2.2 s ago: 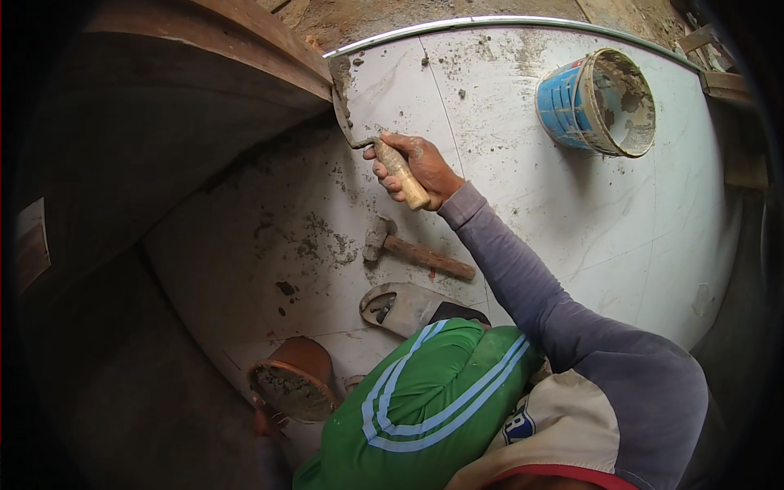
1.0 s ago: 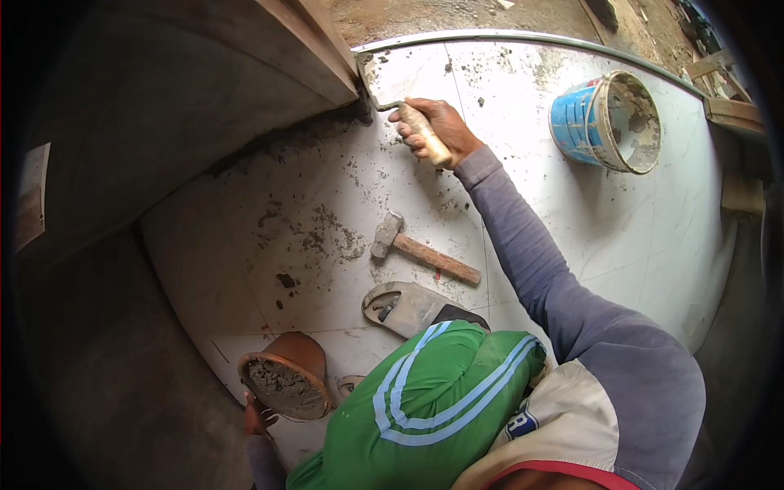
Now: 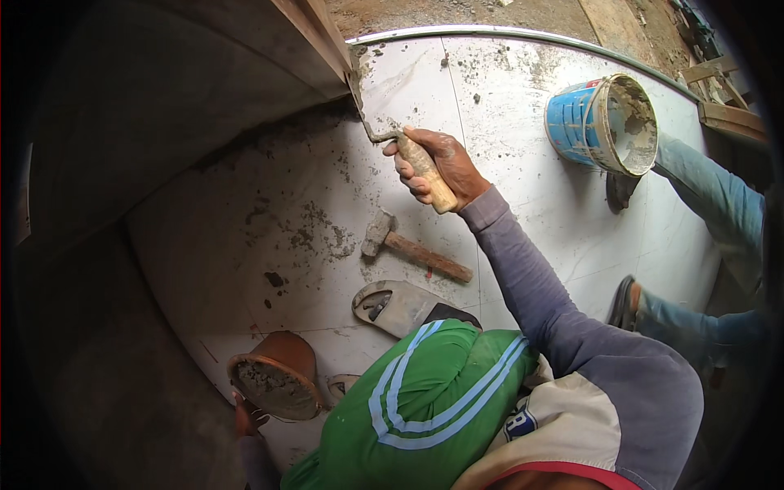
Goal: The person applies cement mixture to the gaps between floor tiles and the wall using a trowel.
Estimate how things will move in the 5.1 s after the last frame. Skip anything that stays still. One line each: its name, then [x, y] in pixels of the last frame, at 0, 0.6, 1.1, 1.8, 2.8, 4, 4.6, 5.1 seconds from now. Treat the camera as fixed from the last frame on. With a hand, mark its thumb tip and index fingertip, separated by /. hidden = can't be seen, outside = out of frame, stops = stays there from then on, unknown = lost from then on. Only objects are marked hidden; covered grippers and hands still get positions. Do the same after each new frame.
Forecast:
pointed trowel with wooden handle: [383, 137] [382, 132] [409, 151] [375, 164] [345, 115] [342, 105] [336, 113] [307, 129]
left hand: [232, 387]/[255, 392] [230, 386]/[254, 390] [233, 387]/[257, 389] [237, 388]/[264, 388] [230, 389]/[257, 391] [251, 396]/[275, 395] [238, 386]/[262, 383] [250, 396]/[275, 393]
right hand: [414, 128]/[394, 150] [411, 123]/[391, 144] [424, 149]/[416, 169] [379, 184]/[389, 190] [342, 133]/[337, 125] [345, 119]/[338, 109] [338, 128]/[323, 115] [307, 141]/[293, 123]

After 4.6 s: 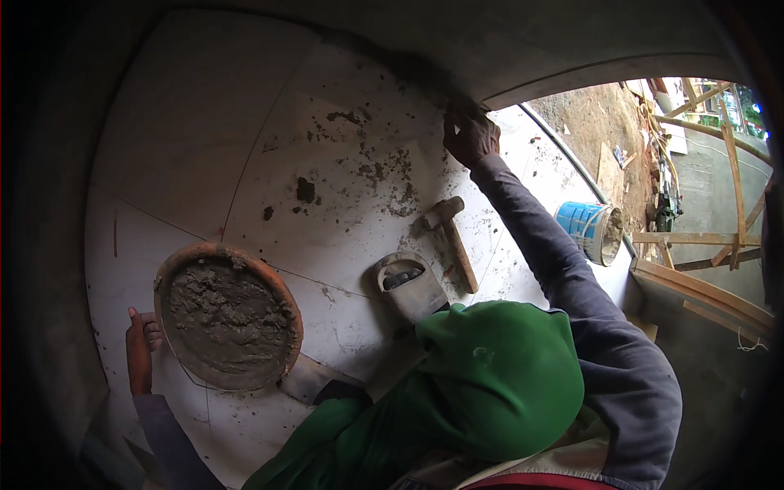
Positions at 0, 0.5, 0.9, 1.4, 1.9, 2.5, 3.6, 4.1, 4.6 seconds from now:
pointed trowel with wooden handle: [458, 111] [430, 102] [394, 78] [340, 58] [365, 57] [399, 83] [441, 114] [464, 135] [481, 116]
left hand: [130, 309]/[157, 323] [136, 333]/[165, 346] [136, 331]/[166, 342] [141, 346]/[176, 350] [148, 353]/[187, 353] [150, 351]/[184, 344] [117, 327]/[145, 331] [119, 328]/[144, 334] [135, 336]/[163, 334]
right hand: [449, 121]/[446, 104] [421, 109]/[423, 88] [385, 92]/[388, 76] [338, 66]/[339, 55] [362, 74]/[366, 77] [386, 90]/[391, 82] [429, 122]/[432, 110] [464, 145]/[465, 138] [476, 130]/[480, 134]

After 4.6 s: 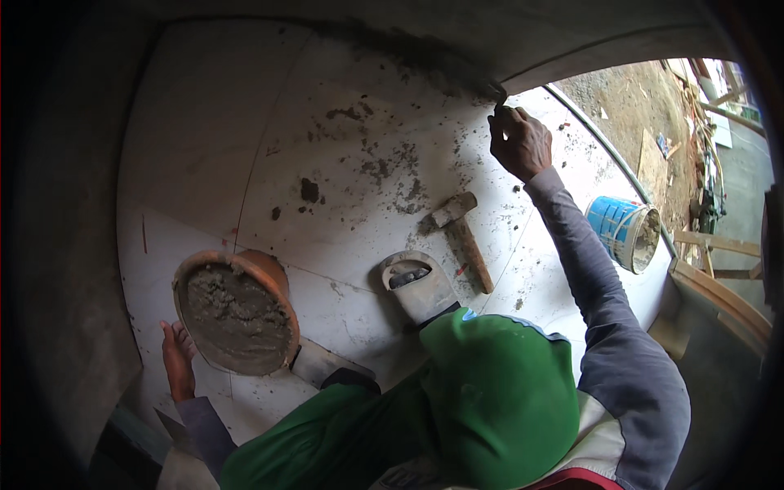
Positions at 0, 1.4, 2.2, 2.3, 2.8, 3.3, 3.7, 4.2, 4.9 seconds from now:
pointed trowel with wooden handle: [500, 104] [195, 242] [243, 57] [240, 57] [302, 28] [283, 14] [315, 29] [263, 24] [176, 218]
left hand: [162, 322]/[189, 318] [195, 323]/[206, 330] [181, 298]/[184, 301] [186, 279]/[171, 270] [202, 267]/[166, 263] [206, 259]/[167, 255] [204, 265]/[166, 260] [208, 262]/[169, 257] [172, 310]/[197, 302]
right hand: [495, 120]/[500, 125] [190, 238]/[233, 232] [246, 96]/[251, 95] [249, 90]/[253, 88] [310, 45]/[314, 44] [298, 33]/[300, 32] [330, 53]/[335, 50] [283, 50]/[291, 45] [213, 215]/[207, 201]

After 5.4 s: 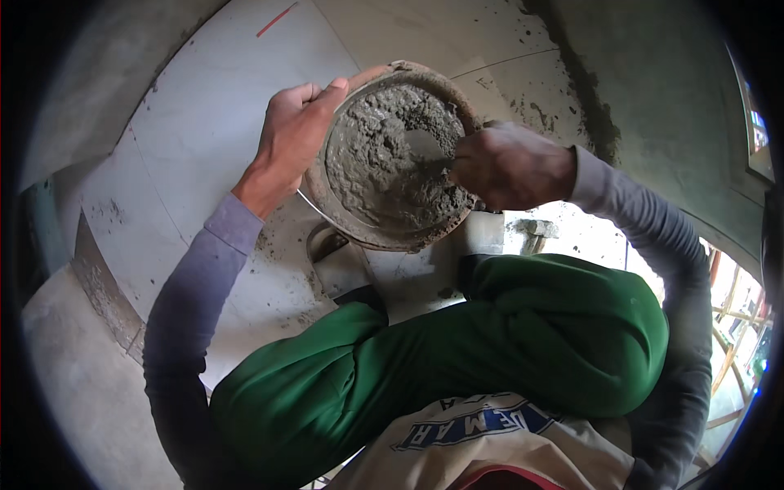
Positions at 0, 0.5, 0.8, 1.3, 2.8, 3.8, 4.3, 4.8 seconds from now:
pointed trowel with wooden handle: [448, 163] [479, 60] outside outside [568, 40] [410, 165] [472, 63] outside
left hand: [340, 87]/[332, 115] [300, 85]/[312, 104] [305, 103]/[271, 80] [315, 122]/[267, 80] [295, 118]/[257, 87] [293, 108]/[281, 81] [302, 57]/[285, 32] [312, 37]/[294, 15]
right hand: [472, 182]/[487, 179] [514, 52]/[520, 77] outside/[500, 3] outside [558, 55]/[558, 59] [441, 183]/[450, 176] [511, 60]/[513, 83] outside

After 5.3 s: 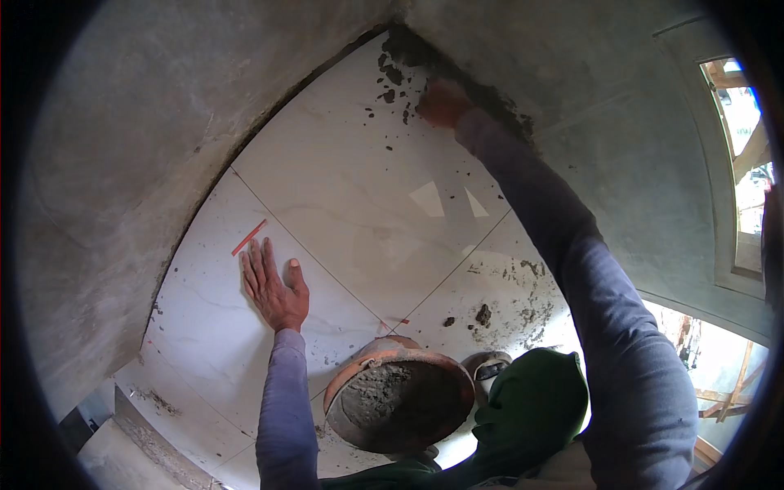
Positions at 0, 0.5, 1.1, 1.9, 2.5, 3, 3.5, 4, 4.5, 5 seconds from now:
pointed trowel with wooden handle: [428, 76] [431, 74] [415, 82] [429, 54] [457, 103] [502, 140] [465, 366] [415, 388] [397, 302] [422, 97]
red pencil: [249, 236] [249, 236] [249, 236] [249, 236] [249, 236] [249, 236] [249, 236] [247, 239] [229, 307] [220, 362]
right hand: [426, 108]/[429, 106] [432, 87]/[441, 101] [402, 122]/[410, 123] [423, 83]/[433, 79] [458, 123]/[458, 131] [502, 147]/[506, 156] [495, 375]/[499, 369] [444, 414]/[462, 406] [411, 342]/[410, 330] [375, 121]/[381, 122]

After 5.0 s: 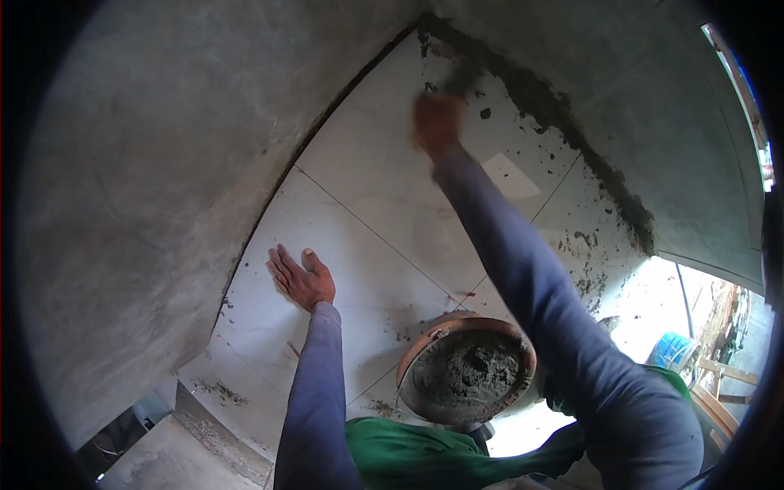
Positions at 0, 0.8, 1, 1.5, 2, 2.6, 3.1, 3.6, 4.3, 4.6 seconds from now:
pointed trowel with wooden handle: [453, 88] [524, 347] [490, 392] [468, 302] [475, 135] [399, 97] [395, 57] [379, 75] [389, 56] [404, 130]
right hand: [415, 115]/[421, 116] [537, 392]/[544, 389] [510, 407]/[513, 405] [490, 320]/[498, 329] [441, 139]/[444, 146] [410, 103]/[402, 109] [399, 50]/[388, 53] [384, 68]/[376, 72] [397, 51]/[387, 55] [416, 129]/[421, 141]

